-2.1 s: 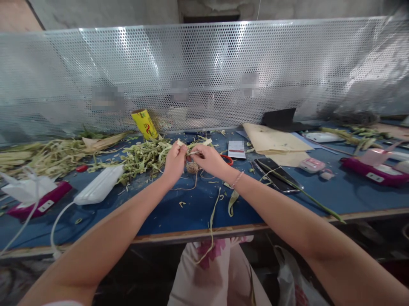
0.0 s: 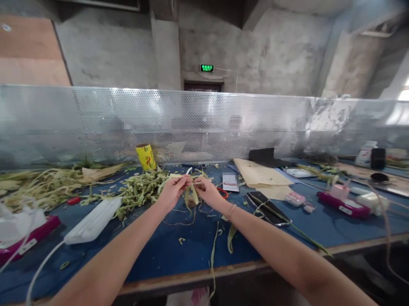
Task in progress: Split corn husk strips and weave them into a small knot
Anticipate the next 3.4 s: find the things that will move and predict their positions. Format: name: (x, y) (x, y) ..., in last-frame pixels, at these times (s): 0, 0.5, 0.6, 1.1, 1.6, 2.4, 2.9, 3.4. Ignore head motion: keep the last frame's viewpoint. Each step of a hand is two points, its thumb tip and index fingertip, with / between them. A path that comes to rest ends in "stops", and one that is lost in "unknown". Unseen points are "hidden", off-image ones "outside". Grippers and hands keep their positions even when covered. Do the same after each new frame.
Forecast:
left hand: (188, 178)/(189, 177) (190, 179)/(190, 183) (190, 179)/(189, 183) (189, 177)/(188, 184) (196, 187)/(193, 189) (196, 185)/(192, 187) (193, 186)/(191, 187) (198, 189)/(197, 189)
right hand: (193, 188)/(193, 184) (199, 187)/(195, 177) (202, 185)/(197, 173) (195, 195)/(190, 184) (190, 202)/(189, 179) (193, 192)/(190, 186) (196, 187)/(192, 184) (195, 184)/(200, 177)

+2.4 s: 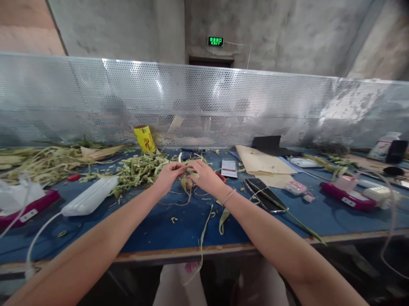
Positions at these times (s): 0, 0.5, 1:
right hand: (188, 175)/(184, 169) (191, 170)/(187, 168) (190, 167)/(196, 160)

